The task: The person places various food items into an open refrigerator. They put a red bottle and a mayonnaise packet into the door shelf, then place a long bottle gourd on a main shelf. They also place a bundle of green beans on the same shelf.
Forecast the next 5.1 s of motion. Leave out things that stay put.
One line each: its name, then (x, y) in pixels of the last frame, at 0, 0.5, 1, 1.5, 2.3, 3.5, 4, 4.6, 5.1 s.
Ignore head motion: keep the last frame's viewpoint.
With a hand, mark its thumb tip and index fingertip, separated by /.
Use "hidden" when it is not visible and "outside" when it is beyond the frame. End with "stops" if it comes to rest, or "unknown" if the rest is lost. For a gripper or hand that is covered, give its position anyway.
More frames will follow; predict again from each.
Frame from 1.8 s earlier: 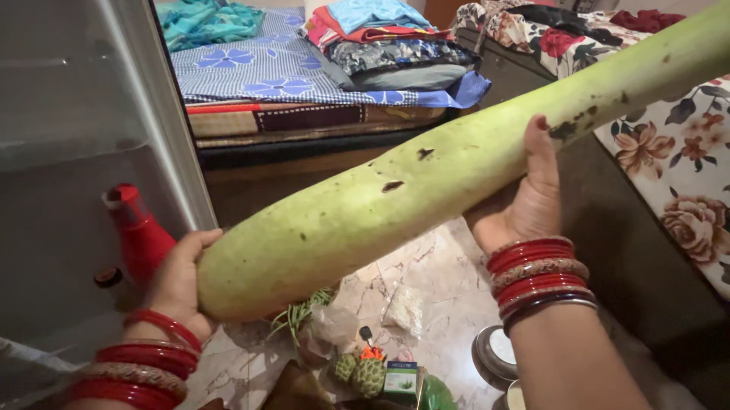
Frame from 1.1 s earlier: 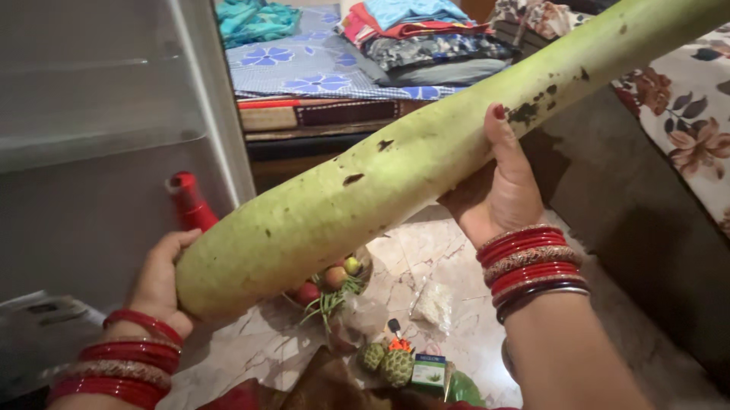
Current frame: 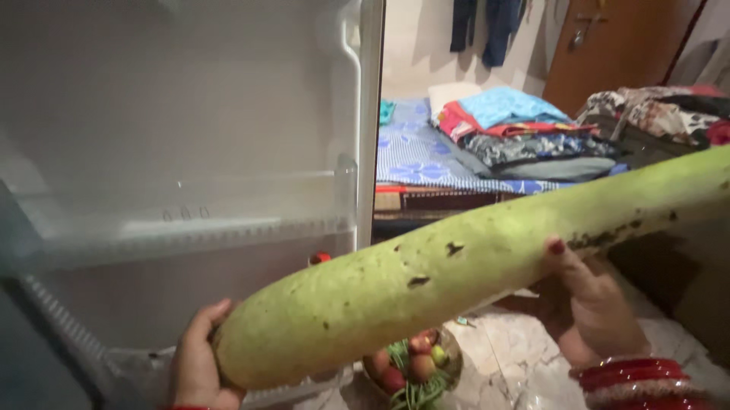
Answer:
long green bottle gourd: (485, 253) (498, 229) (428, 197) (373, 211) (295, 79) (250, 142) (258, 157) (259, 156) (277, 148)
left hand: (223, 306)/(239, 308) (223, 298)/(245, 302) (199, 299)/(234, 293) (50, 311)/(96, 302) outside (11, 112)/(10, 118) (86, 152)/(53, 148) (104, 153)/(58, 147) (100, 157)/(39, 144)
right hand: (556, 234)/(525, 221) (590, 208)/(547, 183) outside/(545, 61) (528, 59)/(496, 66) (431, 17)/(424, 28) (358, 127)/(355, 132) (352, 133)/(345, 143) (350, 126)/(344, 141) (351, 152)/(350, 142)

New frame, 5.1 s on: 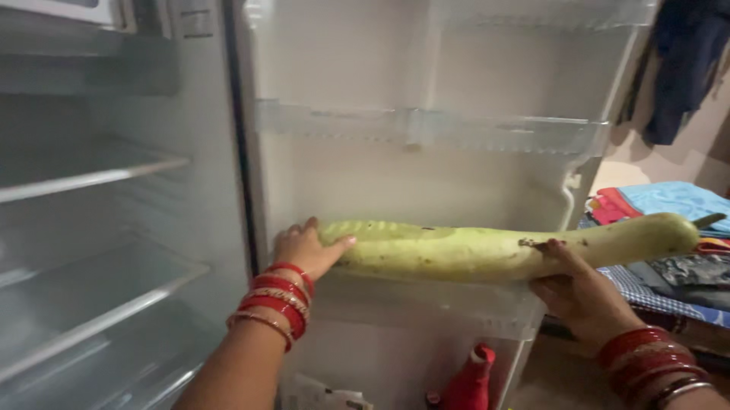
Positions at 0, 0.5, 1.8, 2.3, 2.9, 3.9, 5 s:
long green bottle gourd: (479, 253) (482, 256) (466, 230) (467, 245) (464, 264) (463, 262) (468, 255)
left hand: (353, 239)/(312, 219) (366, 269)/(315, 216) (353, 269)/(317, 234) (477, 291)/(454, 206) (492, 291)/(498, 228) (498, 300)/(519, 223) (456, 295)/(460, 214)
right hand: (547, 269)/(540, 254) (546, 261)/(537, 261) (538, 195)/(540, 195) (562, 222)/(550, 219) (578, 314)/(547, 248) (585, 273)/(561, 241) (597, 239)/(587, 210)

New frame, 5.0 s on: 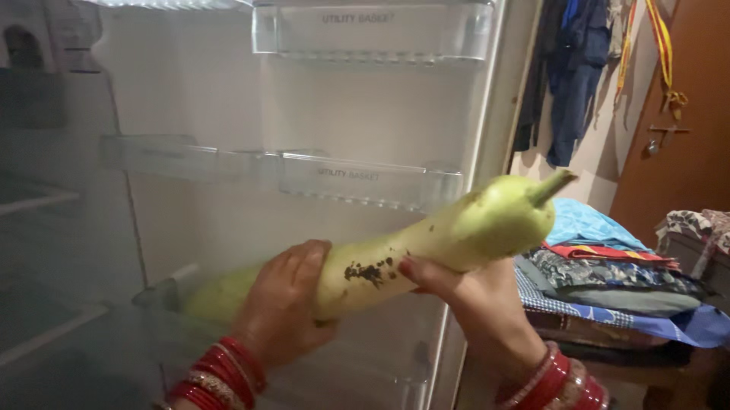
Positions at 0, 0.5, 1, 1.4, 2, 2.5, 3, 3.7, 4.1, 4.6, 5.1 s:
long green bottle gourd: (325, 285) (329, 297) (342, 316) (349, 315) (327, 278) (201, 172) (175, 169) outside hidden outside outside
refrigerator door: (297, 228) (297, 228) (295, 244) (290, 238) (293, 239) (302, 228) (295, 230) (291, 210) stops
left hand: (332, 321)/(325, 246) (354, 326)/(350, 241) (399, 339)/(396, 280) (402, 338)/(404, 284) (389, 282)/(369, 213) (256, 154)/(152, 91) (239, 155)/(154, 87) outside unknown
right hand: (412, 264)/(417, 236) (398, 283)/(404, 254) (471, 310)/(504, 215) (448, 257)/(479, 178) (434, 293)/(509, 190) (434, 273)/(515, 174) (417, 268)/(487, 173) (342, 250)/(370, 210) outside/(55, 282) (126, 379)/(81, 388) (231, 361)/(191, 383)

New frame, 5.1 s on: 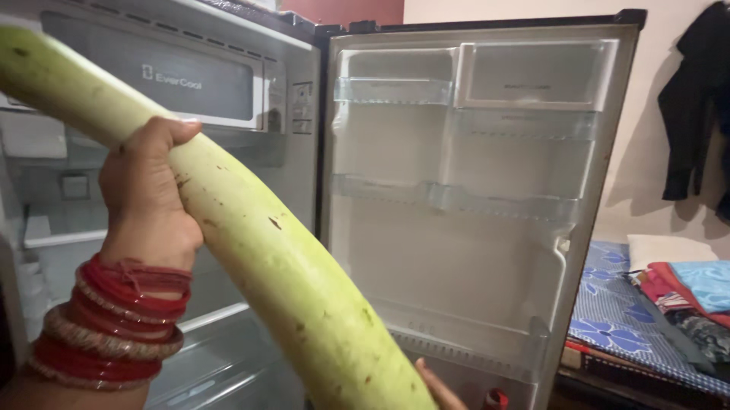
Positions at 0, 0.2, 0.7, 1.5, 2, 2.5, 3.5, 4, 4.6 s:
long green bottle gourd: (240, 222) (235, 244) (280, 311) (239, 322) (216, 321) (208, 306) (188, 264) stops
left hand: (186, 124)/(179, 122) (175, 157)/(165, 159) (205, 244)/(208, 248) (174, 297)/(170, 296) (160, 291)/(155, 308) (157, 305)/(148, 317) (183, 338)/(164, 310) stops
right hand: (418, 339)/(382, 352) (436, 343)/(404, 355) (469, 362)/(442, 375) (366, 341)/(373, 332) (341, 347)/(351, 334) (289, 310)/(312, 302) (256, 282)/(282, 253) (254, 279)/(278, 252) (247, 285)/(253, 250)

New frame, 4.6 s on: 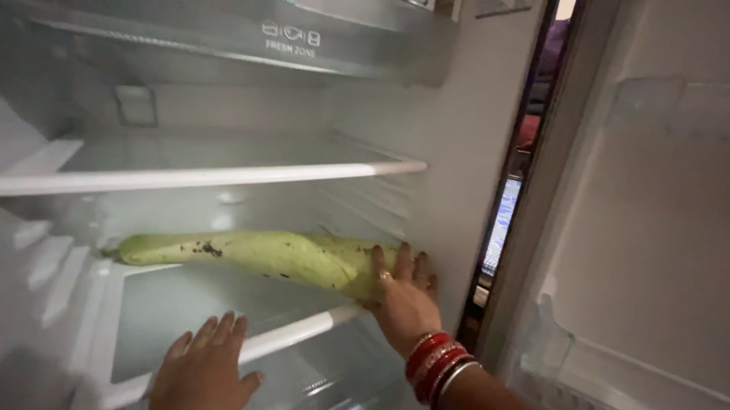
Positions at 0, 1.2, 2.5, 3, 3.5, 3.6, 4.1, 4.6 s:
long green bottle gourd: (277, 256) (268, 253) (270, 270) stops
left hand: (255, 377)/(236, 317) (251, 375)/(238, 313) (225, 361)/(240, 316) (214, 374)/(236, 324) outside/(259, 360) outside/(272, 371) outside/(291, 319) unknown
right hand: (360, 302)/(373, 244) (359, 309)/(376, 244) (385, 402)/(414, 309) outside/(453, 348) outside/(545, 390) outside unknown

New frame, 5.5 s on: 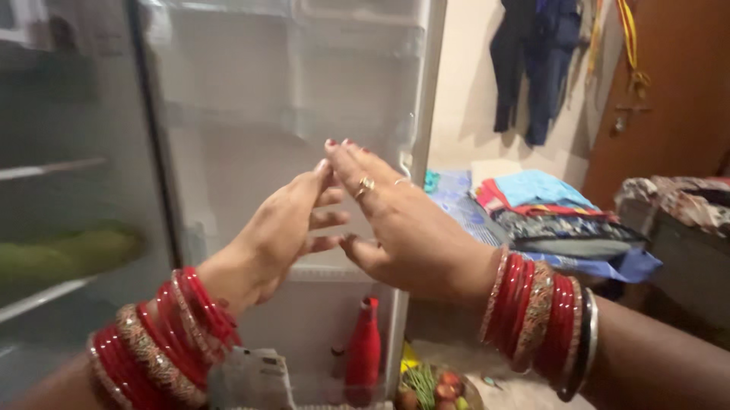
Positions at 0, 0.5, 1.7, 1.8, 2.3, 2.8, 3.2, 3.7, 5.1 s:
left hand: (321, 168)/(344, 184) (432, 222)/(430, 220) (469, 358)/(470, 349) (468, 362)/(467, 351) (477, 361)/(475, 360) (481, 365)/(481, 365) (485, 366)/(486, 365) (488, 367)/(490, 366) (482, 361)/(481, 362)
right hand: (350, 238)/(333, 140) (457, 320)/(461, 247) outside/(500, 402) outside/(499, 401) outside outside (507, 400)/(512, 402) outside outside/(528, 392)

